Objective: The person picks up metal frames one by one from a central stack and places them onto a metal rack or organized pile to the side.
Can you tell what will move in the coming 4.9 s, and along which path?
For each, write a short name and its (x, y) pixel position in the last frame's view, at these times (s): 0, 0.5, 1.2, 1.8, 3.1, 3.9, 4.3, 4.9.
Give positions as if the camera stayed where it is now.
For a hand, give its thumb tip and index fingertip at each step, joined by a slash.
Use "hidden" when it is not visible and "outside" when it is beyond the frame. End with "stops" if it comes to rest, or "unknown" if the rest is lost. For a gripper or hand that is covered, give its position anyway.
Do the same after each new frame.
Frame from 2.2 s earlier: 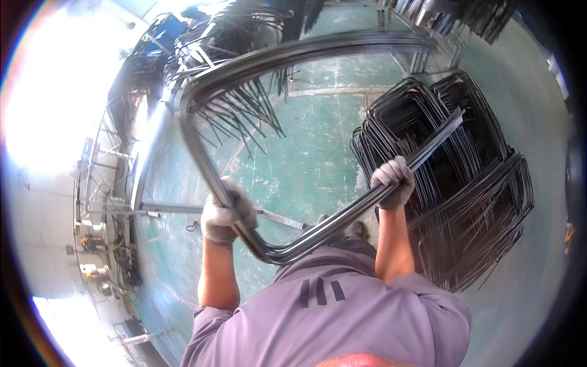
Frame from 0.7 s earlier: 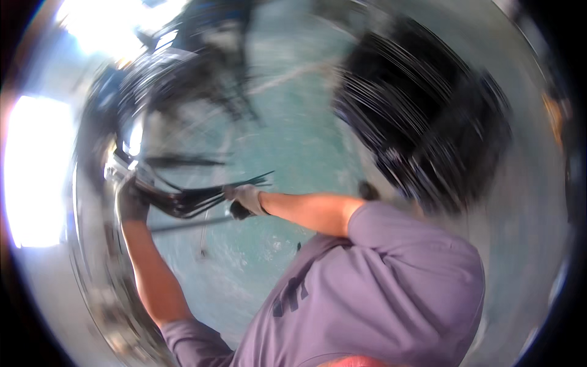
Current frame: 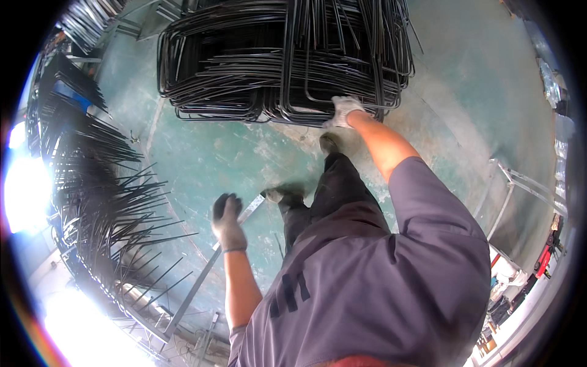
bundle of U-shaped metal frames: (332, 83) (321, 114) (278, 198) (212, 306) outside (133, 279) (83, 232) (68, 163)
left hand: (230, 200)/(229, 195) (280, 152)/(291, 149) (232, 219)/(234, 215) (202, 313)/(193, 301) outside (130, 289)/(131, 282) (92, 234)/(93, 230) (65, 161)/(68, 159)
right hand: (329, 127)/(336, 101) (304, 161)/(297, 151) (360, 99)/(345, 102) (290, 182)/(295, 182) (218, 323)/(220, 323) (172, 236)/(181, 244) (180, 166)/(183, 169) (198, 133)/(204, 134)

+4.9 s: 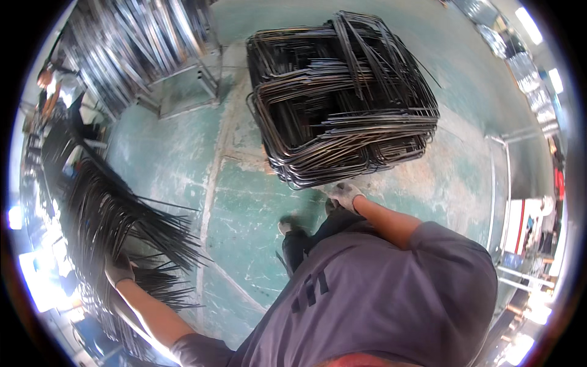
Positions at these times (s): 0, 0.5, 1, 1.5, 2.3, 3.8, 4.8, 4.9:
bundle of U-shaped metal frames: (371, 55) (371, 55) (374, 64) (373, 67) (381, 56) (269, 29) (251, 351) outside
left hand: (114, 248)/(118, 247) (254, 180)/(256, 181) (333, 110)/(327, 113) (363, 98)/(355, 100) (372, 83)/(374, 85) (369, 179)/(360, 176) (300, 350)/outside (297, 364)/outside
right hand: (328, 196)/(331, 197) (382, 104)/(394, 97) (374, 91)/(386, 88) (361, 87)/(359, 91) (372, 112)/(370, 111) (410, 162)/(348, 77) unknown

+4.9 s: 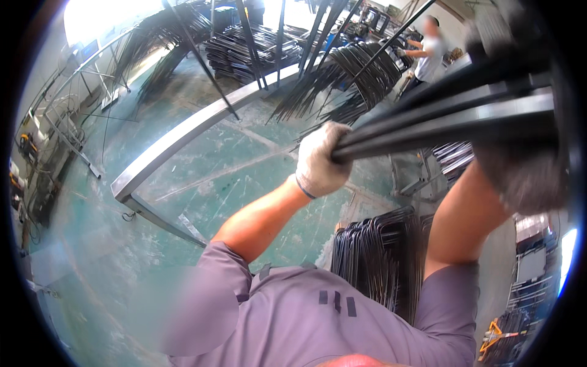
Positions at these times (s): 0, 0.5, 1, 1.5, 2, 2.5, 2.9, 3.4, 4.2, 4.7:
bundle of U-shaped metal frames: (449, 110) (405, 103) (337, 89) (67, 289) (42, 263) (175, 141) (195, 153) (212, 127) (277, 148) (277, 148)
left hand: (346, 150)/(348, 133) (333, 211)/(334, 194) (284, 333)/(303, 247) unknown
right hand: (513, 107)/(498, 48) (454, 91)/(444, 43) (402, 270)/(409, 229) outside (160, 310)/(136, 288) (209, 206)/(209, 192) (217, 196)/(226, 182) (319, 302)/(321, 300) (357, 281)/(367, 277) (352, 341)/(347, 352)

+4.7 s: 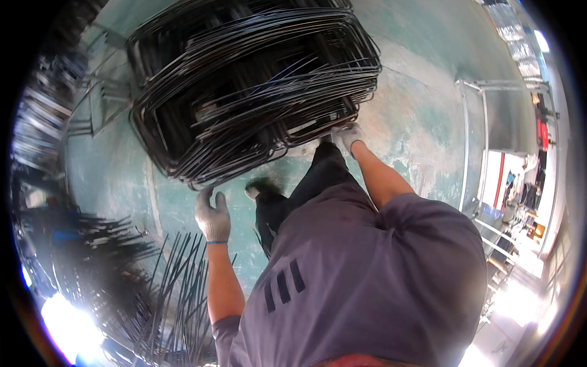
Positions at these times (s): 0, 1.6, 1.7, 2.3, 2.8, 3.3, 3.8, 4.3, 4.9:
bundle of U-shaped metal frames: (257, 96) (311, 67) (311, 66) (314, 66) (328, 64) (349, 29) (143, 259) (414, 331) (358, 331)
left hand: (220, 193)/(212, 187) (370, 60)/(360, 68) (369, 56)/(360, 66) (375, 55)/(364, 61) (389, 61)/(385, 68) (435, 35)/(422, 30) (531, 308)/(565, 201) (486, 357)/(486, 358) outside
right hand: (332, 130)/(347, 126) (368, 67)/(362, 68) (368, 68)/(362, 70) (371, 68)/(361, 69) (394, 83)/(379, 75) (437, 108)/(423, 51) (463, 309)/(466, 273) unknown

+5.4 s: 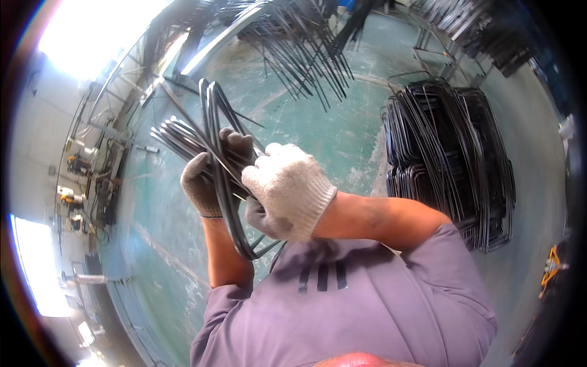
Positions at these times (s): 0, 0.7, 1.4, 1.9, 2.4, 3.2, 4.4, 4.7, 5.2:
bundle of U-shaped metal frames: (220, 165) (191, 132) (231, 71) (239, 58) (254, 58) (254, 58) hidden hidden hidden
bundle of U-shaped metal frames: hidden hidden (425, 114) (424, 104) (422, 112) (431, 102) (422, 89) (408, 115) (318, 95)
left hand: (202, 161)/(226, 132) (165, 95)/(174, 89) (227, 34)/(232, 37) (246, 28)/(239, 32) (354, 69)/(349, 72) (399, 87)/(396, 94) (405, 61)/(424, 78) (396, 88)/(425, 104) (263, 83)/(345, 66)
right hand: (260, 198)/(262, 187) (193, 90)/(197, 88) (377, 112)/(386, 111) (409, 112)/(417, 115) (406, 125)/(406, 130) (419, 83)/(414, 88) (407, 143)/(424, 156) (411, 196)/(403, 189) (360, 171)/(351, 170)

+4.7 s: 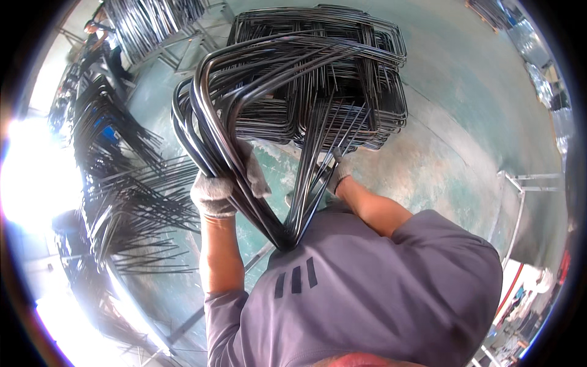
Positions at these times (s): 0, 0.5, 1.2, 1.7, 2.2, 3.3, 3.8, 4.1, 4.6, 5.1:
bundle of U-shaped metal frames: (248, 147) (225, 302) outside outside (185, 333) (137, 241) (156, 219) (156, 219) hidden hidden
bundle of U-shaped metal frames: (321, 32) (321, 32) (321, 32) (321, 32) (321, 32) (321, 32) (321, 32) (321, 32) (321, 32) (347, 49)
left hand: (218, 192)/(245, 145) outside/(231, 365) outside outside (162, 364)/(160, 360) (125, 261)/(126, 255) (297, 133)/(299, 130) (356, 95)/(357, 94) (379, 60)/(374, 60) (391, 47)/(387, 48)
right hand: (332, 147)/(322, 152) (299, 218)/(296, 227) (269, 312)/(268, 319) (269, 320)/(263, 324) (219, 304)/(221, 311) (359, 211)/(357, 218) (394, 140)/(396, 139) (424, 118)/(428, 122) (401, 61)/(412, 66) (392, 61)/(391, 63)

